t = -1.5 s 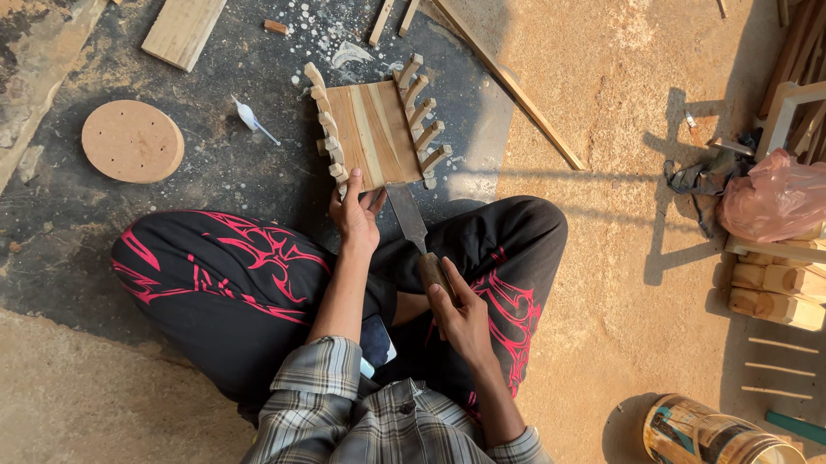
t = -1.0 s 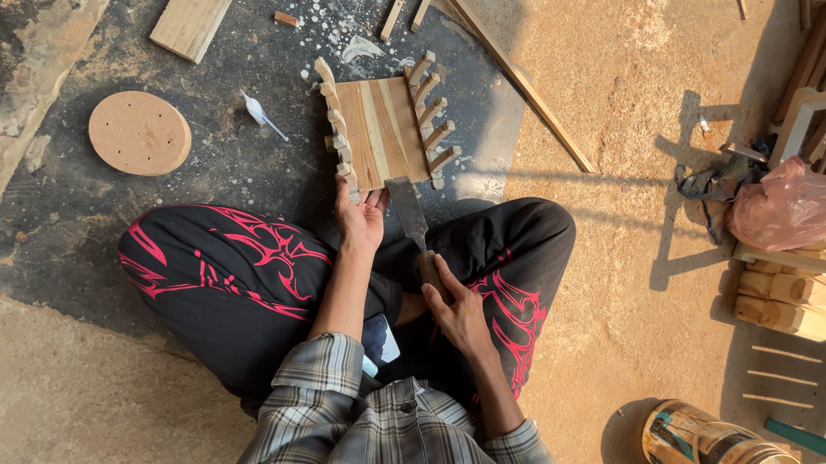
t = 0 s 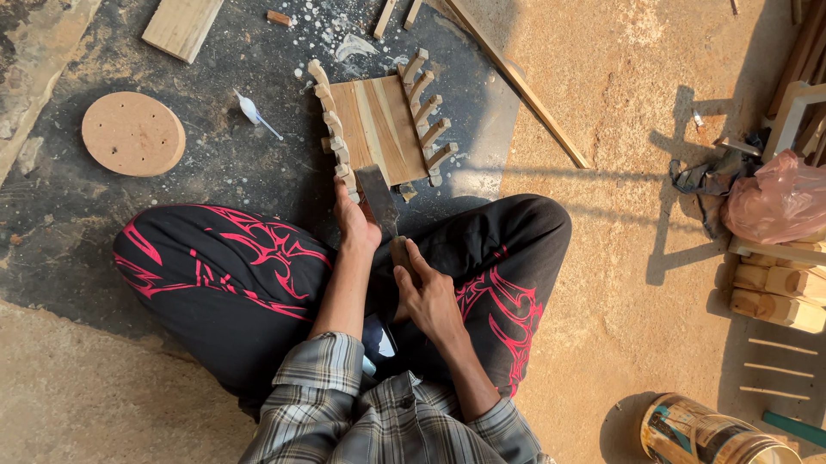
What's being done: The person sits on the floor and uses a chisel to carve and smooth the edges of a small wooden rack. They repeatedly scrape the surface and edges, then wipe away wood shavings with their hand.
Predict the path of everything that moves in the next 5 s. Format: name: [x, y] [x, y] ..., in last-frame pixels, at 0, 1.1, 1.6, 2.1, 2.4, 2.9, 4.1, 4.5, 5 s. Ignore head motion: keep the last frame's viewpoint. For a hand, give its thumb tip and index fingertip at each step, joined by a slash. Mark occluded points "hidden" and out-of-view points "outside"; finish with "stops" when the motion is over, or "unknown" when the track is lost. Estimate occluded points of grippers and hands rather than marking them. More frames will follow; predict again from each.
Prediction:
wide chisel with wooden handle: [394, 231] [392, 224] [397, 221] [397, 220] [395, 217] [398, 221] [402, 218] [397, 213] [395, 213]
left hand: [334, 173]/[358, 165] [333, 176]/[353, 167] [333, 175]/[351, 166] [334, 176]/[353, 166] [338, 181]/[355, 166] [372, 175]/[355, 164] [366, 173]/[356, 165] stops
right hand: [402, 276]/[414, 245] [401, 268]/[412, 237] [401, 255]/[413, 225] [403, 250]/[414, 223] [404, 257]/[418, 225] [408, 263]/[412, 230] [401, 272]/[411, 247] stops

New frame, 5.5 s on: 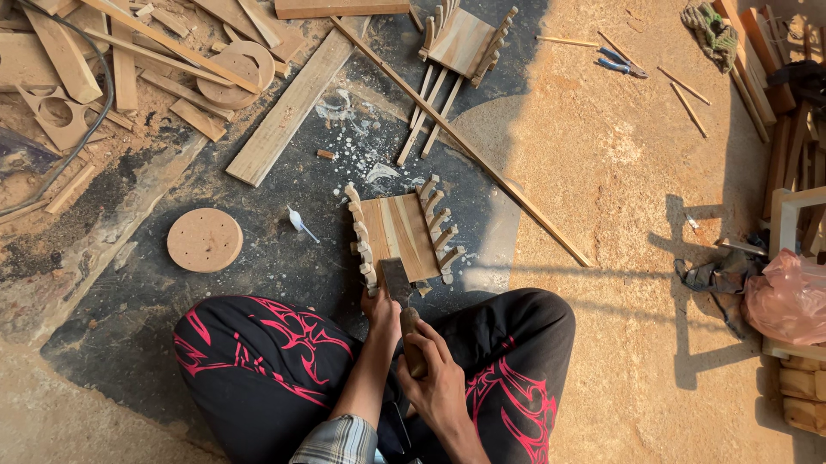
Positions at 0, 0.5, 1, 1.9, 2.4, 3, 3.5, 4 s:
right hand: [402, 361]/[411, 334] [406, 369]/[418, 322] [407, 376]/[421, 322] [408, 381]/[422, 328] [397, 397]/[423, 333] [413, 386]/[420, 339] [420, 381]/[426, 337] [420, 382]/[425, 339]

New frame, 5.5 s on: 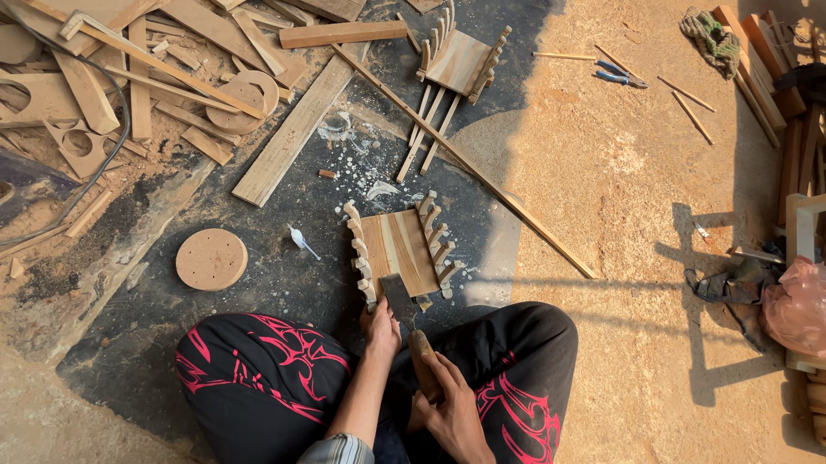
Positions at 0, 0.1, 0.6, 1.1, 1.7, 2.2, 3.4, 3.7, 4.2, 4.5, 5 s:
left hand: [386, 285]/[378, 283] [386, 284]/[378, 282] [386, 284]/[378, 283] [387, 286]/[377, 282] [387, 285]/[378, 280] [387, 288]/[373, 287] [388, 288]/[376, 282] [387, 289]/[376, 284] [381, 311]/[369, 305] [364, 316]/[349, 311] [357, 348]/[357, 349]
right hand: [419, 397]/[426, 354] [418, 397]/[426, 354] [414, 399]/[423, 353] [418, 398]/[422, 358] [421, 393]/[424, 341] [415, 372]/[419, 329] [417, 374]/[427, 335] [417, 369]/[428, 338] [423, 369]/[432, 338] stops

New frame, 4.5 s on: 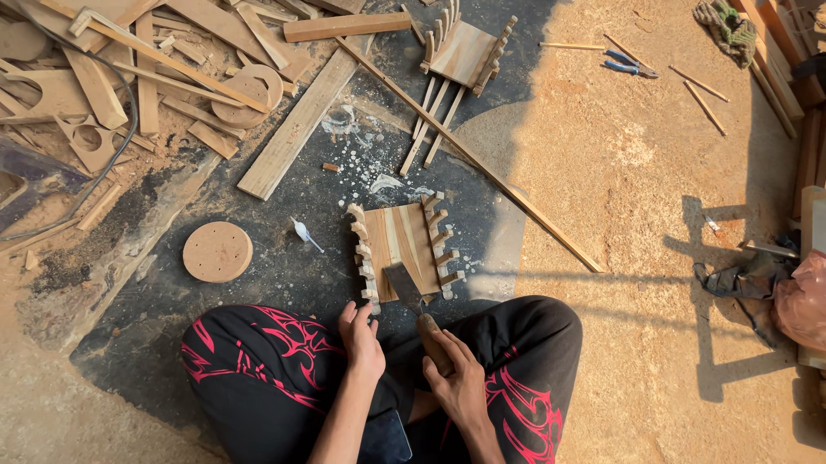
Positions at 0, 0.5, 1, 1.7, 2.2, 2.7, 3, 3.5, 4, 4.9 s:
wide chisel with wooden handle: [419, 311] [420, 309] [420, 311] [436, 311] [372, 254] [328, 220] [317, 223] stops
small folded piece of sandpaper: hidden hidden hidden hidden hidden hidden hidden hidden [427, 293] [394, 271]
left hand: [367, 309]/[353, 303] [359, 340]/[360, 340] [396, 410]/[386, 404] [407, 463]/[381, 452] [411, 426]/[395, 408] [374, 363]/[375, 348] [372, 368]/[372, 354] [387, 309]/[368, 297] [387, 279]/[385, 270] [379, 284]/[382, 285]
right hand: [428, 361]/[437, 333] [428, 361]/[437, 333] [428, 363]/[436, 334] [449, 361]/[455, 330] [378, 312]/[375, 281] [325, 258]/[346, 230] [317, 271]/[333, 238] [421, 321]/[431, 302] [420, 311]/[432, 289] [389, 291]/[389, 269]

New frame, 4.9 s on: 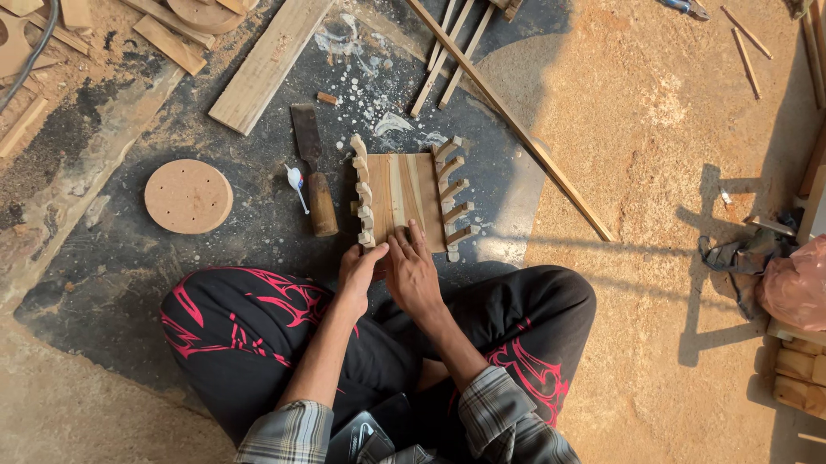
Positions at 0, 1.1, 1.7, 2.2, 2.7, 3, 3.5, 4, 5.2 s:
small folded piece of sandpaper: [401, 232] [414, 186] [402, 159] [408, 186] [414, 218] [418, 241] [412, 233] [408, 236] hidden
left hand: [383, 246]/[385, 245] [385, 238]/[381, 243] [388, 240]/[380, 247] [385, 247]/[378, 239] [385, 248]/[382, 235] [386, 251]/[387, 247] [394, 249]/[375, 235] [388, 232]/[377, 239] [392, 230]/[372, 240]
right hand: [396, 255]/[398, 231] [420, 204]/[404, 188] [402, 168]/[386, 165] [427, 267]/[405, 218] [425, 273]/[392, 233] [426, 244]/[420, 220] [405, 260]/[401, 243] [411, 252]/[406, 240] [392, 258]/[394, 223]

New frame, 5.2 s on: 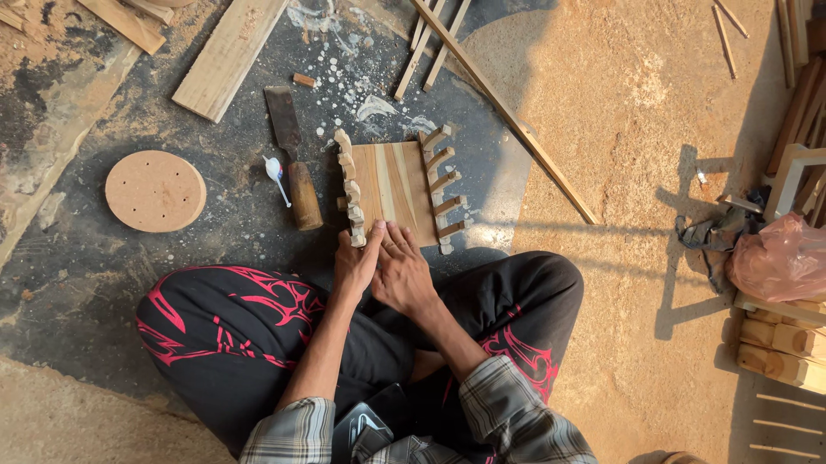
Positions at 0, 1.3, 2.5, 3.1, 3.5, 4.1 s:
right hand: [381, 250]/[381, 213] [386, 251]/[387, 222] [382, 243]/[379, 212] [384, 237]/[382, 207] [385, 235]/[380, 204] [396, 215]/[394, 191]

